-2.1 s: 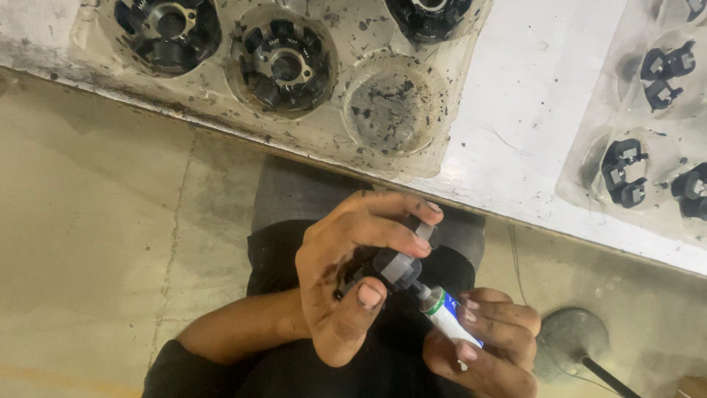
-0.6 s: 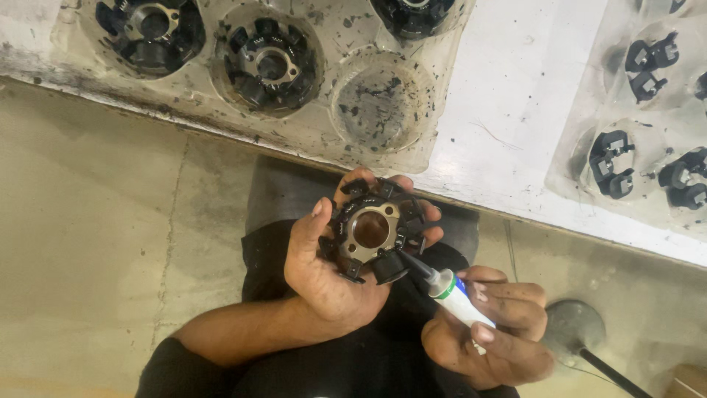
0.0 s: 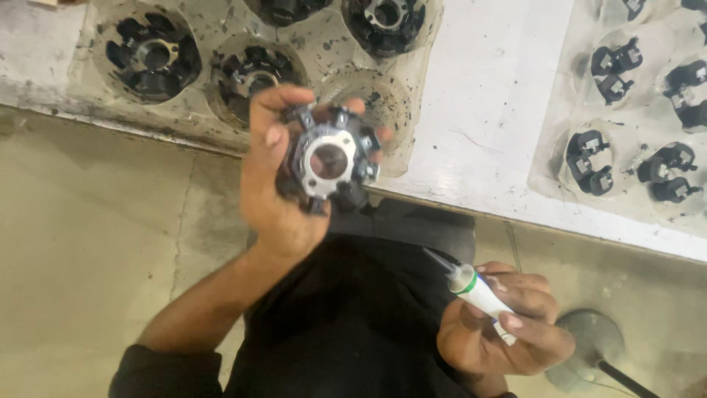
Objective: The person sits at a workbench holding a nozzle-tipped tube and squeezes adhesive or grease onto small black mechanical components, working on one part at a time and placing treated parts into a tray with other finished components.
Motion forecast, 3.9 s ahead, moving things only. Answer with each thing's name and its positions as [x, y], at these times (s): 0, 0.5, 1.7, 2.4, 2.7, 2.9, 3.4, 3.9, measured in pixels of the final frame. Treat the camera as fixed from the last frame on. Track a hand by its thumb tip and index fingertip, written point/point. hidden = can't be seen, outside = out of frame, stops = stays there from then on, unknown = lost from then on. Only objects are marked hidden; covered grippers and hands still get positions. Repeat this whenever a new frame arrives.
white nozzle-tipped adhesive tube: [477, 292] [485, 279] [470, 288] [443, 291] [444, 291] [444, 290] [451, 291] [453, 283]
black stator with metal hub: [328, 159] [357, 114] stops
black stator with metal hub: [384, 18] outside [341, 151] [383, 225] [387, 217] [385, 215] [371, 213] [378, 213]
left hand: [282, 132]/[313, 107] [378, 64]/[386, 50] [292, 181]/[340, 81] [375, 260]/[408, 204] [376, 244]/[409, 203] [371, 235]/[405, 196] [316, 207]/[368, 165] [320, 193]/[380, 162]
right hand: [473, 303]/[516, 317] [486, 289]/[524, 300] [467, 295]/[508, 302] [430, 299]/[474, 318] [435, 298]/[472, 318] [436, 297]/[475, 318] [441, 289]/[488, 316] [437, 289]/[479, 313]

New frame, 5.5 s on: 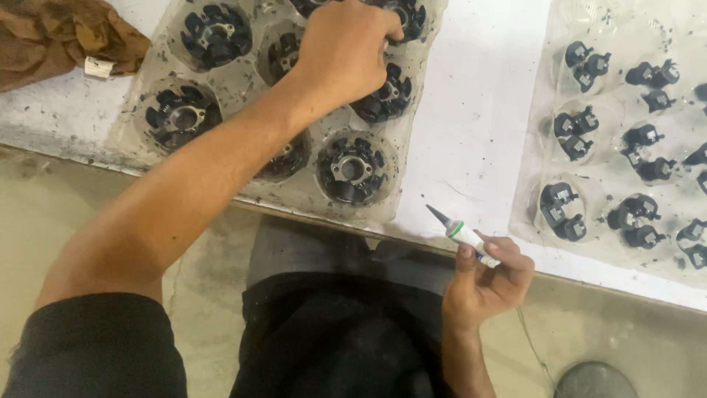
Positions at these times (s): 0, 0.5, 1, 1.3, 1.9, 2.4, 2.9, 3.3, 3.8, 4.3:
white nozzle-tipped adhesive tube: [464, 234] [446, 210] [437, 213] [437, 210] [441, 208] [442, 245] [433, 316] [422, 323] [427, 329] [429, 331]
black stator with metal hub: hidden hidden hidden hidden [225, 52] [293, 164] [345, 258] [356, 277] [368, 272] [362, 268]
left hand: [374, 46]/[388, 39] outside unknown
right hand: [467, 245]/[493, 250] [444, 217]/[463, 222] [438, 220]/[451, 224] [435, 218]/[449, 222] [441, 214]/[454, 220] [446, 261]/[469, 256] [435, 314]/[466, 335] [418, 334]/[445, 349] [412, 352]/[441, 356] [429, 336]/[447, 354]

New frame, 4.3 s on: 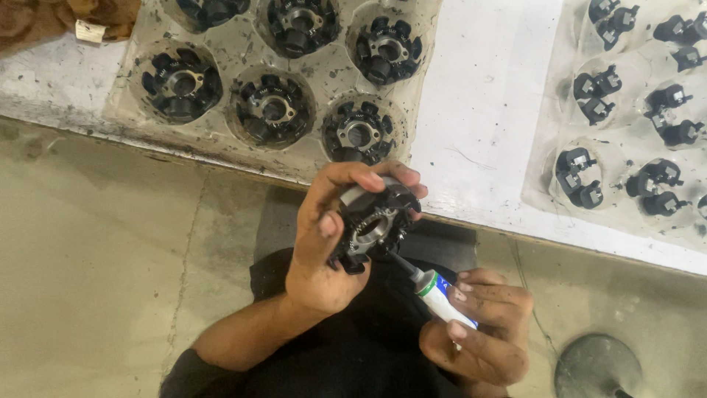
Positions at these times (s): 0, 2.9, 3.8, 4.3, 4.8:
white nozzle-tipped adhesive tube: [439, 295] [433, 187] [461, 249] [455, 296] [451, 297]
black stator with metal hub: hidden hidden [338, 138] [386, 232] [397, 219]
right hand: [438, 301]/[458, 317] [433, 197]/[445, 200] [463, 255]/[495, 261] [446, 308]/[482, 320] [438, 307]/[464, 320]

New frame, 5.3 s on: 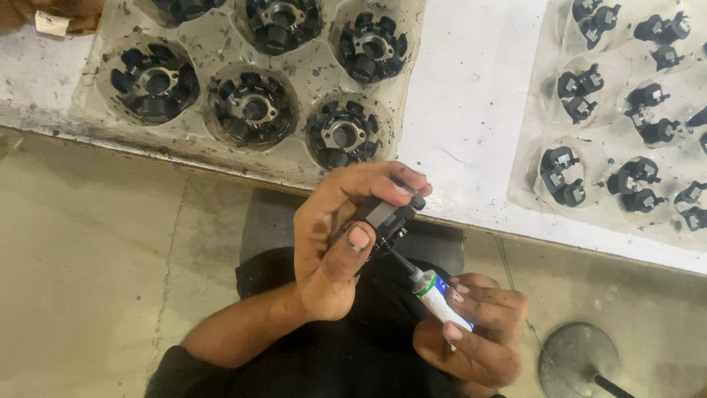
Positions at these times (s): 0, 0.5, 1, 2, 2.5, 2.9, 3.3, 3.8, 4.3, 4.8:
white nozzle-tipped adhesive tube: [437, 297] [461, 291] [462, 290] [480, 204] [446, 170] [443, 180] [446, 178] [447, 267] [431, 284] [435, 290]
black stator with metal hub: [381, 221] [383, 218] [389, 221] [336, 122] [317, 3] outside stops
black stator with metal hub: hidden hidden hidden hidden hidden hidden outside [303, 159] [346, 214] [368, 204]
left hand: [359, 226]/[391, 200] [352, 203]/[382, 166] [358, 197]/[394, 179] [292, 75]/[343, 93] unknown
right hand: [432, 304]/[451, 317] [450, 301]/[493, 314] [437, 313]/[495, 314] [476, 212]/[504, 222] [445, 180]/[460, 186] [445, 191]/[453, 193] [443, 185]/[457, 192] [443, 275]/[480, 285] [413, 303]/[454, 307] [421, 303]/[452, 312]

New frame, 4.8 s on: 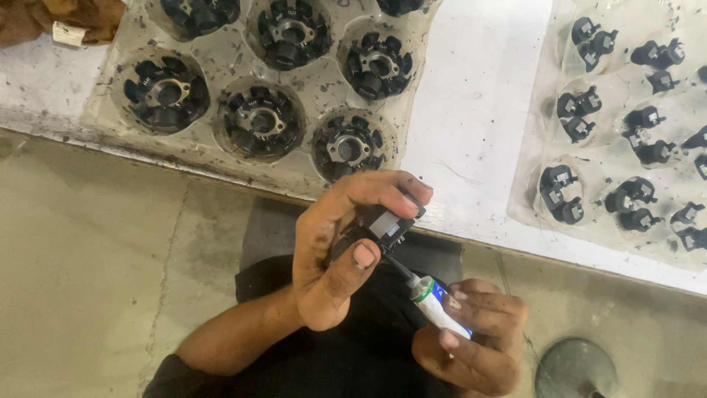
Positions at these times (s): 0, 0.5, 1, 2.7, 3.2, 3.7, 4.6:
white nozzle-tipped adhesive tube: [434, 304] [456, 300] [443, 292] [450, 195] [455, 190] [478, 235] [435, 299]
black stator with metal hub: [376, 229] [372, 223] [382, 218] hidden hidden outside hidden
black stator with metal hub: [400, 4] [400, 4] [400, 4] [400, 4] outside [390, 223] [370, 235]
left hand: [363, 250]/[399, 210] [312, 206]/[362, 177] [328, 195]/[377, 175] unknown
right hand: [419, 317]/[450, 327] [429, 316]/[483, 324] [419, 316]/[460, 312] [447, 202]/[460, 208] [451, 198]/[465, 207] [472, 247]/[503, 251] [432, 305]/[467, 322]

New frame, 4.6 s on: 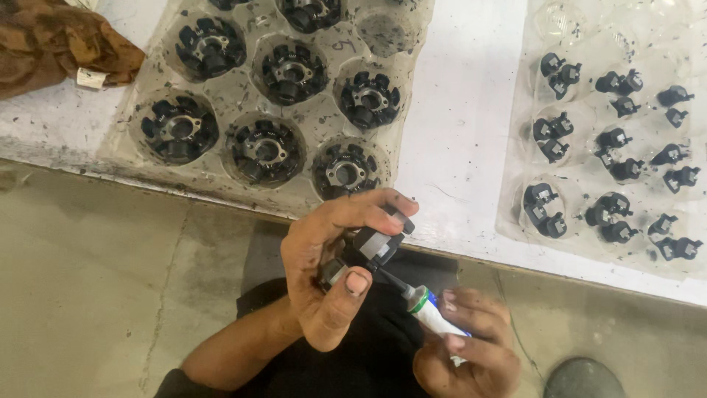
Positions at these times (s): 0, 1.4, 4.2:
white nozzle-tipped adhesive tube: [431, 313] [447, 319] [422, 219]
black stator with metal hub: [367, 248] [364, 240] [392, 34]
left hand: [362, 272]/[386, 222] [316, 229]/[360, 194] unknown
right hand: [429, 320]/[461, 333] [441, 316]/[471, 336] [425, 229]/[431, 229]

